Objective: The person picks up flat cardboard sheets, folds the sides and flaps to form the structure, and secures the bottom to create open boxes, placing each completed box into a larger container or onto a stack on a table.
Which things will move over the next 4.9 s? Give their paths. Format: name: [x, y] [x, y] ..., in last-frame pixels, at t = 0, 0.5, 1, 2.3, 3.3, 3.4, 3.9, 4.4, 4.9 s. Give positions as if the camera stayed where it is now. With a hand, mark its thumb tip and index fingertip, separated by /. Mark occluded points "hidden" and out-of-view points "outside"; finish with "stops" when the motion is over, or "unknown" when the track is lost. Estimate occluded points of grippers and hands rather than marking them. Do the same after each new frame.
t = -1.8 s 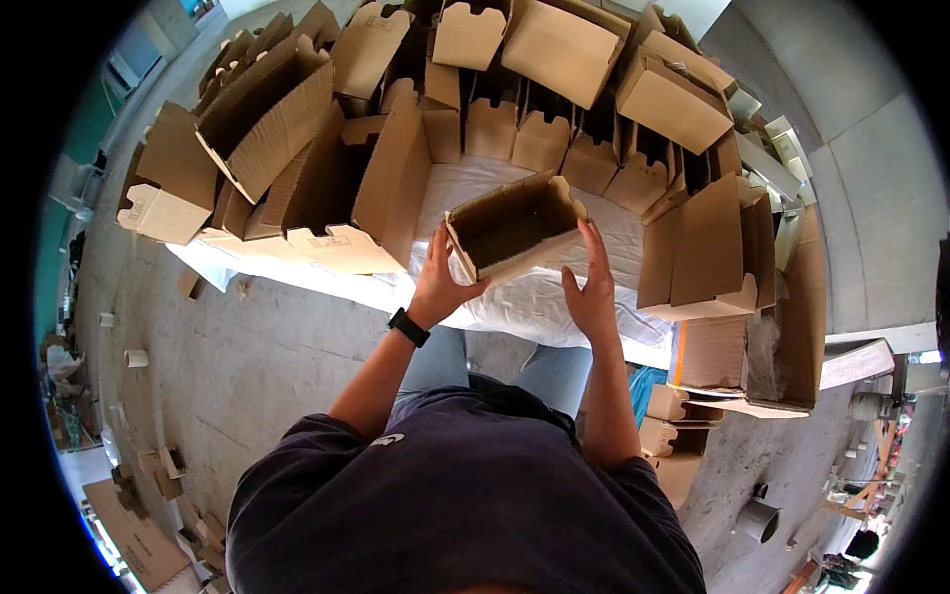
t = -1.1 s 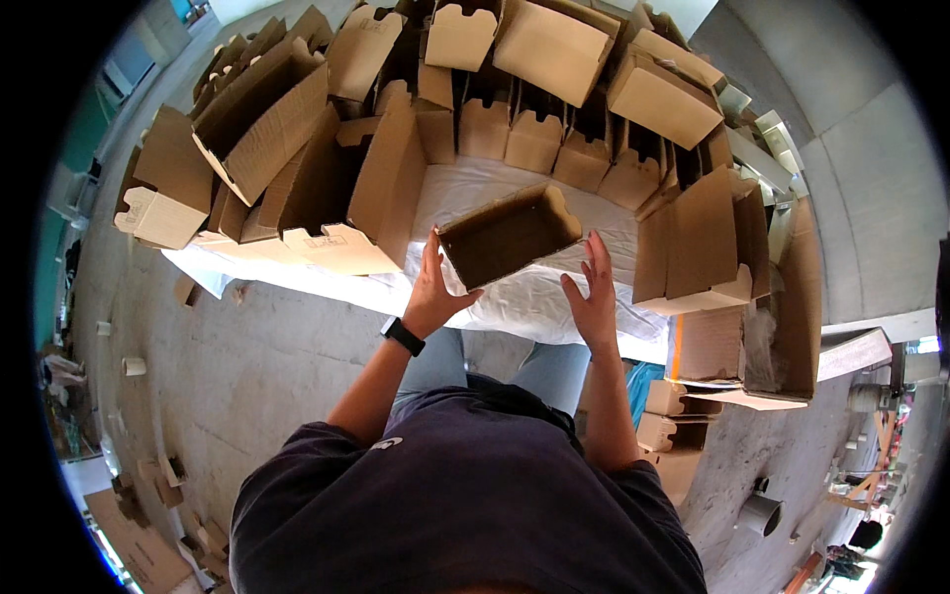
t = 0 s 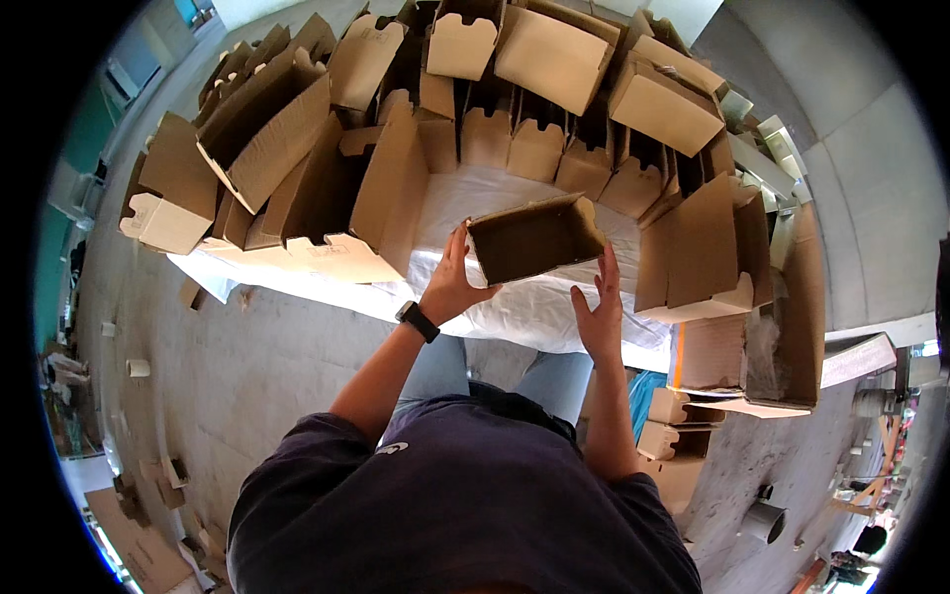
open brown cardboard box: [534, 239] [545, 226] [545, 240] [123, 147] [197, 85] [200, 86] [240, 81] [221, 101] [226, 98]
left hand: [497, 286]/[464, 217] [531, 285]/[476, 227] [520, 299]/[471, 241] [158, 154]/[91, 194] [199, 77]/[142, 100] [205, 81]/[154, 100] [243, 108]/[187, 117] [230, 119]/[174, 133] [180, 162]/[142, 150]
right hand: [575, 290]/[609, 244] [520, 293]/[555, 245] [520, 301]/[521, 287] [524, 317]/[521, 288] [510, 333]/[504, 306] [510, 335]/[502, 308] [508, 336]/[499, 309] [509, 338]/[500, 311] [509, 347]/[502, 323]

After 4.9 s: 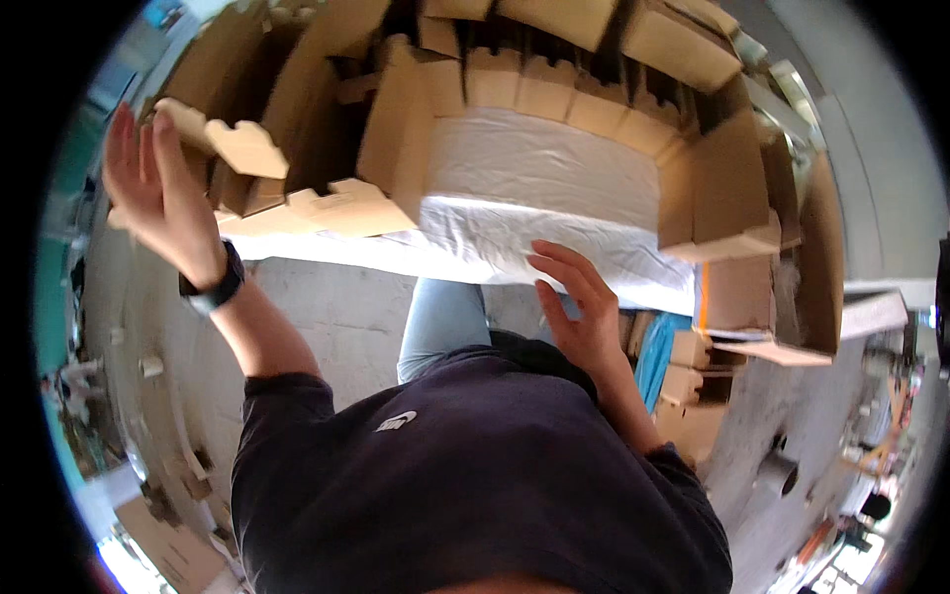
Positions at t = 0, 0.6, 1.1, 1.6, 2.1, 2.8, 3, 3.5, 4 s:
foldable brown cardboard box blank: hidden [686, 433] [686, 433] [686, 433] [683, 437] [842, 401] [602, 178] [510, 194] [515, 187]
left hand: [168, 116]/[126, 116] [511, 253]/[503, 209] [498, 259]/[499, 211] [496, 258]/[498, 208] unknown
right hand: [541, 286]/[534, 259] [627, 347]/[626, 340] [663, 408]/[662, 413] [633, 438]/[632, 432] [655, 451]/[651, 448] [791, 431]/[799, 423] [684, 297]/[695, 288] [545, 286]/[551, 254] [507, 254]/[525, 203]

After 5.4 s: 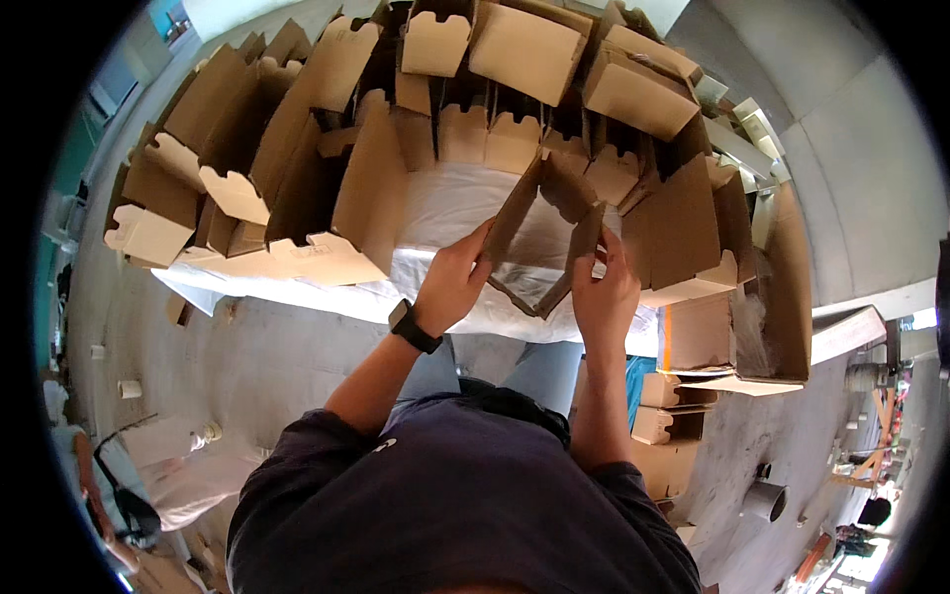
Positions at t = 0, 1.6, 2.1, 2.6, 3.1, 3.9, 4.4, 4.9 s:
foldable brown cardboard box blank: [545, 235] [535, 215] [526, 263] [515, 293] [519, 254] [506, 261] stops
left hand: [487, 257]/[494, 215] [436, 266]/[477, 208] [455, 250]/[473, 193] [456, 233]/[478, 214] [459, 235]/[478, 177] [458, 235]/[469, 187] [461, 236]/[471, 189] [463, 244]/[485, 191]
right hand: [586, 255]/[602, 228] [613, 284]/[606, 262] [598, 269]/[600, 237] [587, 248]/[584, 230] [586, 246]/[585, 226] [548, 235]/[529, 213] [517, 255]/[521, 238] [518, 259]/[524, 242]

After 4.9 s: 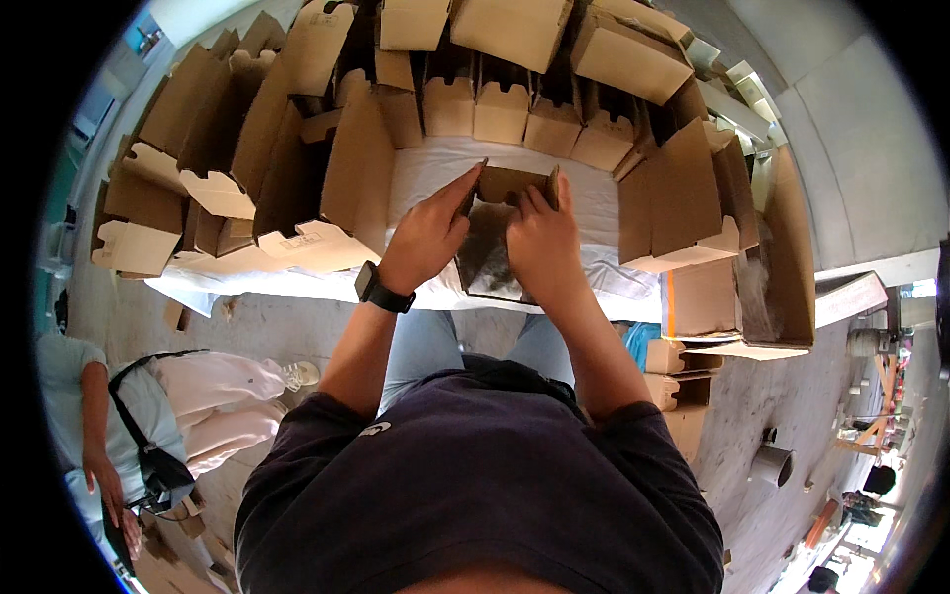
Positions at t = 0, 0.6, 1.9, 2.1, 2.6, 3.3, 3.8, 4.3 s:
foldable brown cardboard box blank: [505, 233] [509, 235] [505, 242] [506, 247] [510, 236] [522, 226] stops
left hand: [457, 219]/[476, 163] [458, 217]/[465, 158] [487, 225]/[490, 201] [490, 225]/[498, 196] [480, 218]/[480, 148] [494, 224]/[508, 188] [492, 221]/[504, 189] [472, 228]/[477, 177]
right hand: [514, 230]/[519, 213] [507, 228]/[501, 208] [533, 265]/[554, 220] [512, 266]/[547, 218] [516, 250]/[557, 199] [531, 241]/[541, 213] [562, 268]/[556, 226] [535, 318]/[557, 233]

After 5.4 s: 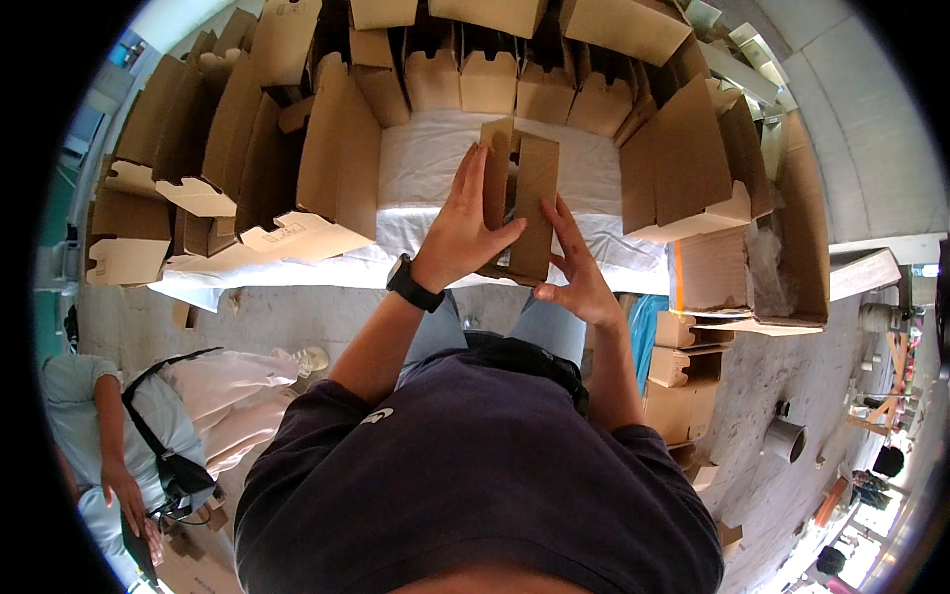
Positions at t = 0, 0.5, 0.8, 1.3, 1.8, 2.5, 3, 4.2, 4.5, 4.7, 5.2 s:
foldable brown cardboard box blank: [518, 202] [500, 196] [492, 193] [502, 195] [505, 194] [510, 193] [509, 193] [518, 177] [508, 185] [509, 185] [498, 185]
left hand: [515, 221]/[476, 144] [459, 202]/[446, 148] [448, 198]/[436, 147] [459, 201]/[447, 151] [467, 198]/[452, 156] [502, 215]/[471, 165] [500, 213]/[466, 161] [504, 225]/[471, 159] [496, 224]/[467, 163] [494, 217]/[461, 163] [480, 211]/[446, 166]
right hand: [532, 299]/[548, 202] [525, 231]/[526, 188] [508, 274]/[515, 208] [510, 281]/[524, 211] [514, 240]/[547, 197] [519, 240]/[549, 198] [519, 242]/[547, 199] [541, 235]/[562, 190] [531, 241]/[555, 190] [521, 249]/[551, 192] [509, 262]/[539, 199]

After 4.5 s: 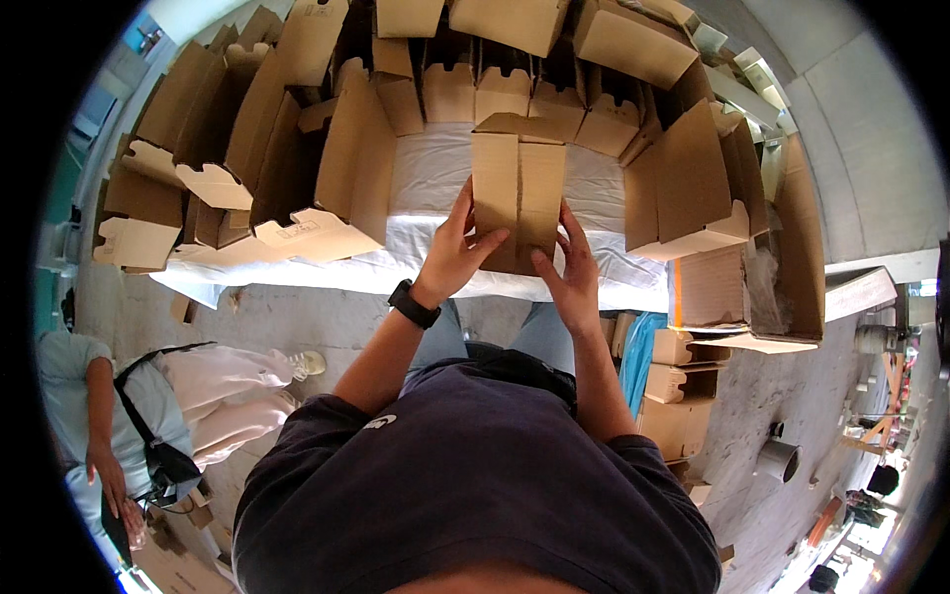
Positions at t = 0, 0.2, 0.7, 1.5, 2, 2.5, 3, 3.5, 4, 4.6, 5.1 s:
foldable brown cardboard box blank: [518, 198] [519, 197] [508, 198] [516, 196] [513, 195] [513, 195] [517, 199] [518, 201] [518, 169] [497, 201] [495, 204]
left hand: [505, 234]/[480, 175] [503, 228]/[474, 174] [490, 222]/[459, 177] [500, 228]/[468, 175] [501, 232]/[455, 188] [494, 234]/[461, 189] [500, 234]/[472, 191] [500, 231]/[477, 189] [505, 244]/[475, 191] [487, 212]/[462, 189] [485, 206]/[461, 196]
right hand: [538, 252]/[563, 205] [528, 260]/[559, 206] [515, 273]/[548, 213] [525, 263]/[554, 211] [523, 262]/[553, 208] [523, 267]/[551, 214] [527, 262]/[559, 211] [535, 255]/[558, 209] [537, 257]/[566, 208] [519, 259]/[541, 211] [510, 265]/[537, 215]

